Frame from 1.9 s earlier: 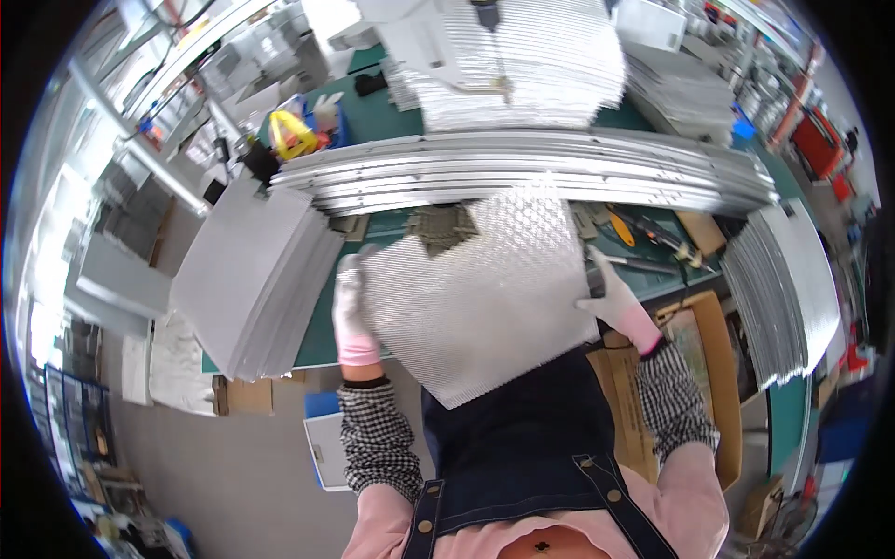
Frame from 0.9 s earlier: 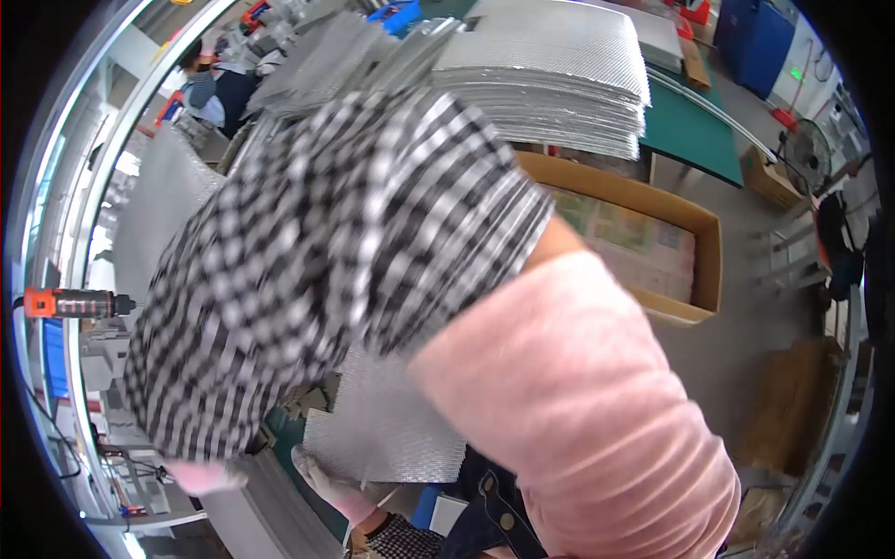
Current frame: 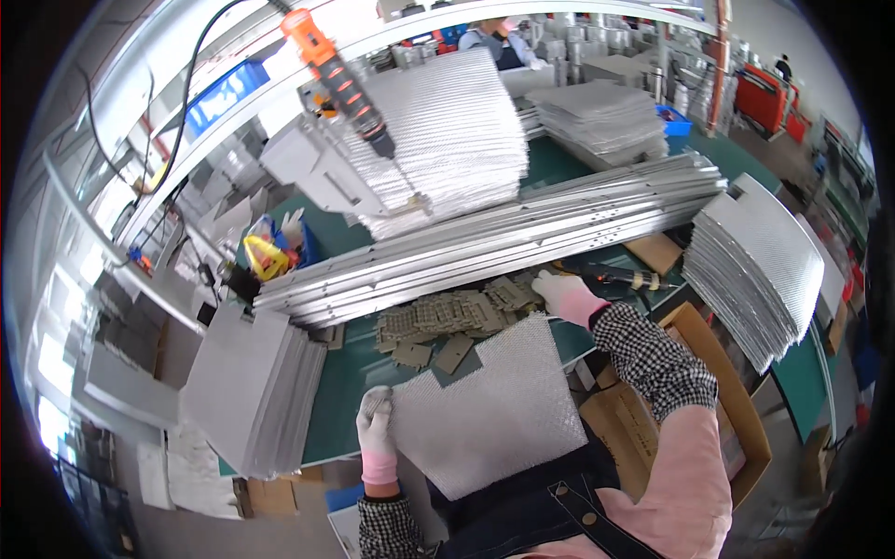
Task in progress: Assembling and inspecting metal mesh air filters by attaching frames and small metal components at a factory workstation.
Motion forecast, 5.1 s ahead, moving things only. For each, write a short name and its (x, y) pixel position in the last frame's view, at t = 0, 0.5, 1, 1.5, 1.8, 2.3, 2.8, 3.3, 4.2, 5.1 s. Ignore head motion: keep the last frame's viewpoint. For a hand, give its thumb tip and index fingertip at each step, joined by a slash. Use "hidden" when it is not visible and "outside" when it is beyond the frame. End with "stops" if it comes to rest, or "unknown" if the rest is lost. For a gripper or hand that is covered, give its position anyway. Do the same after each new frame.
notched silver mesh sheet: (487, 411) (482, 418) (484, 425) (484, 428) (483, 432) (485, 429) (485, 427) (486, 423) (484, 426) (489, 417)
small olive latch plate: hidden hidden (459, 335) (462, 372) (455, 374) (453, 373) (447, 369) (461, 369) (458, 374) (452, 365)
left hand: (384, 403)/(385, 390) (386, 395)/(390, 382) (397, 400)/(393, 375) (390, 408)/(377, 378) (448, 397)/(430, 384) (451, 401)/(421, 394) (453, 394)/(423, 390) (463, 394)/(429, 386) (428, 373)/(426, 360) (445, 382)/(427, 367)
right hand: (550, 303)/(542, 291) (554, 295)/(550, 278) (474, 333)/(482, 328) (476, 361)/(485, 361) (469, 366)/(475, 367) (465, 363)/(471, 366) (459, 356)/(468, 357) (469, 357)/(465, 351) (492, 367)/(493, 351) (464, 355)/(443, 348)

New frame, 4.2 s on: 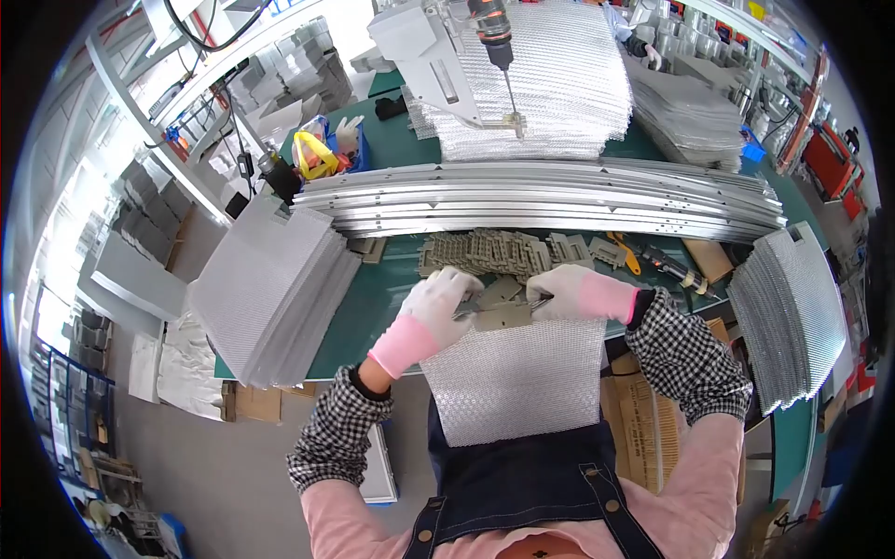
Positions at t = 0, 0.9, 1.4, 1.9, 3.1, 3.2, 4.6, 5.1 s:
notched silver mesh sheet: (515, 379) (515, 370) (509, 356) (516, 355) (503, 389) (500, 388) (511, 388) (512, 384)
small olive latch plate: (502, 317) (494, 307) (498, 296) (509, 294) hidden hidden (522, 350) (524, 342)
aluminum frame strip: hidden hidden (567, 171) (506, 165) (422, 341) (423, 341) (480, 345) (481, 337)
left hand: (472, 309)/(475, 294) (482, 322)/(465, 302) (406, 287)/(422, 281) (412, 287)/(415, 276) (440, 350)/(433, 320) (439, 350)/(433, 322) (425, 381)/(412, 360) (428, 371)/(421, 349)
right hand: (538, 319)/(542, 303) (510, 300)/(490, 287) (636, 177)/(629, 163) (647, 176)/(646, 163) (463, 345)/(473, 331) (455, 352)/(466, 335) (532, 343)/(526, 329) (539, 335)/(533, 328)

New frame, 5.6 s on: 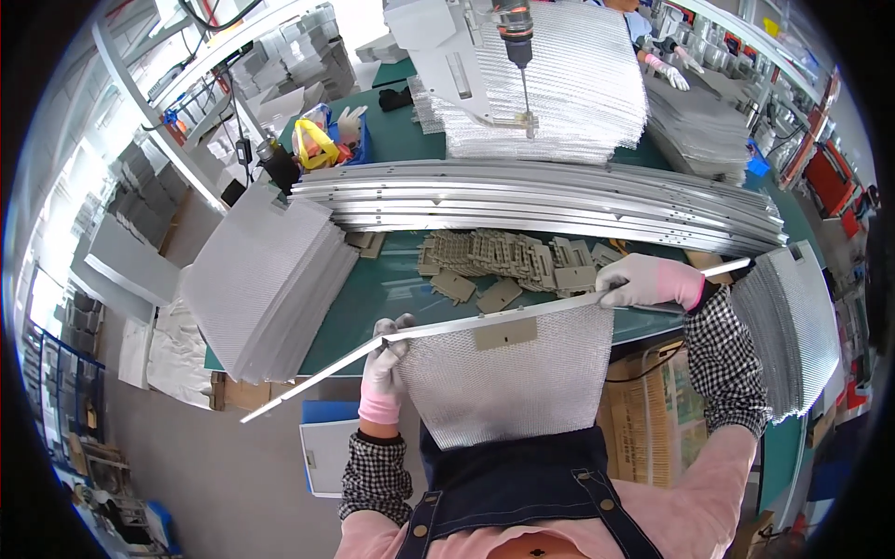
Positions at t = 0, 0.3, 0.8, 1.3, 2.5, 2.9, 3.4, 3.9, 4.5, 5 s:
notched silver mesh sheet: (509, 377) (506, 377) (512, 375) (513, 374) (511, 343) (502, 314) (523, 278) (542, 252) (564, 199) (526, 329)
small olive latch plate: (505, 334) (502, 329) (509, 326) (496, 337) (506, 273) (509, 231) (576, 177) (623, 151) (703, 30) (426, 332)
aluminum frame strip: (482, 321) (482, 319) (491, 314) (481, 325) (473, 257) (475, 210) (540, 140) (579, 97) outside (403, 335)
left hand: (402, 348)/(391, 335) (398, 344)/(397, 323) (412, 351)/(389, 358) (452, 344)/(429, 336) (400, 308)/(410, 307) (399, 338)/(406, 336) (408, 374)/(406, 357) (392, 355)/(392, 334) (376, 348)/(373, 321) (519, 456)/(528, 432)
right hand: (604, 305)/(607, 300) (596, 307)/(599, 302) (597, 308)/(600, 306) (595, 322)/(597, 308) (611, 341)/(608, 341) (612, 321)/(606, 322) (652, 303)/(638, 301) (675, 305)/(655, 289) (710, 274)/(722, 242) (611, 290)/(607, 275)

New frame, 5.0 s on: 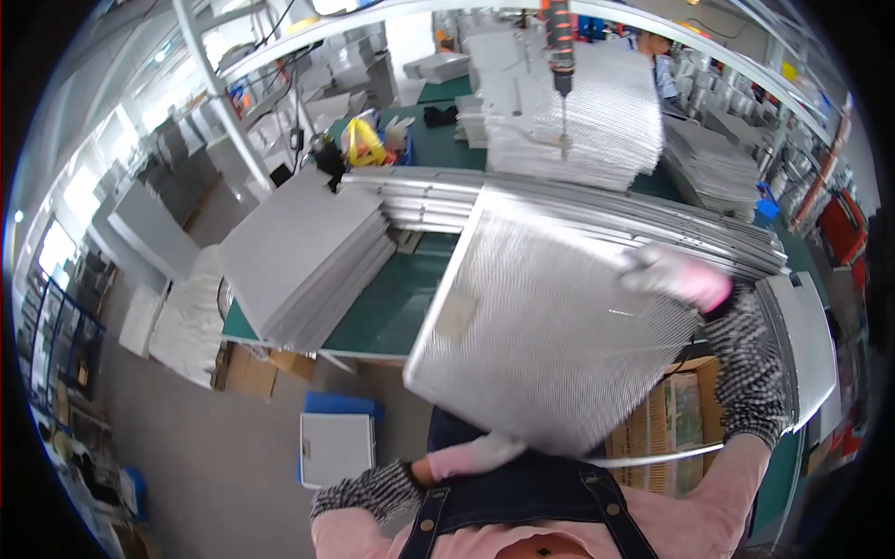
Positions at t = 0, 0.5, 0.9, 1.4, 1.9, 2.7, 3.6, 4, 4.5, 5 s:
notched silver mesh sheet: (545, 321) (484, 381) (491, 376) (496, 386) (482, 413) (522, 284) (524, 359) (523, 368) (541, 370) (533, 383)
small olive latch plate: (456, 316) (387, 409) (396, 405) (393, 404) hidden hidden (542, 432) (535, 432) (535, 440) (528, 449)
aluminum frame strip: (435, 316) (372, 419) (386, 420) (381, 413) (410, 479) (532, 324) (553, 437) (553, 434) (566, 445) (547, 455)
left hand: (526, 448)/(535, 428) (455, 309)/(452, 295) (508, 302)/(502, 285) (534, 324)/(529, 314) (559, 329)/(567, 266) (385, 249)/(399, 256) (529, 264)/(531, 240) (540, 302)/(534, 292) (524, 310)/(513, 302) (488, 328)/(474, 317)
right hand: (621, 283)/(618, 276) (532, 307)/(537, 296) (558, 293)/(566, 293) (581, 316)/(596, 328) (577, 324)/(571, 291) (671, 285)/(671, 284) (553, 277)/(556, 285) (563, 297)/(566, 287) (644, 313)/(645, 305) (546, 325)/(548, 313)

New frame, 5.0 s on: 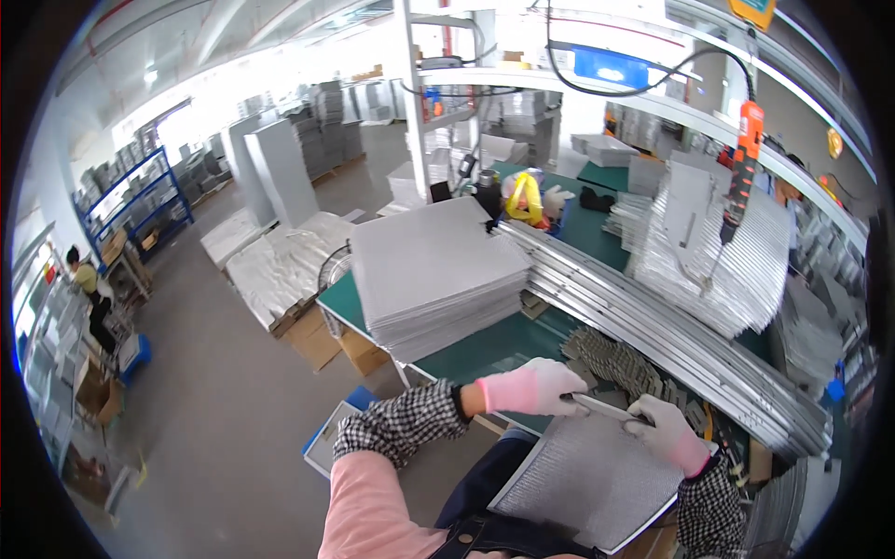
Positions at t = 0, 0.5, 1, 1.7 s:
small olive latch plate: (554, 530) (568, 516) (570, 517) (568, 524)
aluminum frame strip: (566, 541) (578, 524) (581, 525) (579, 531)
left hand: (580, 414)/(571, 398) (590, 417)/(585, 372) (552, 403)/(556, 380) (545, 410)/(552, 409)
right hand: (626, 431)/(631, 421) (629, 434)/(622, 413) (607, 430)/(600, 414) (588, 447)/(585, 409)

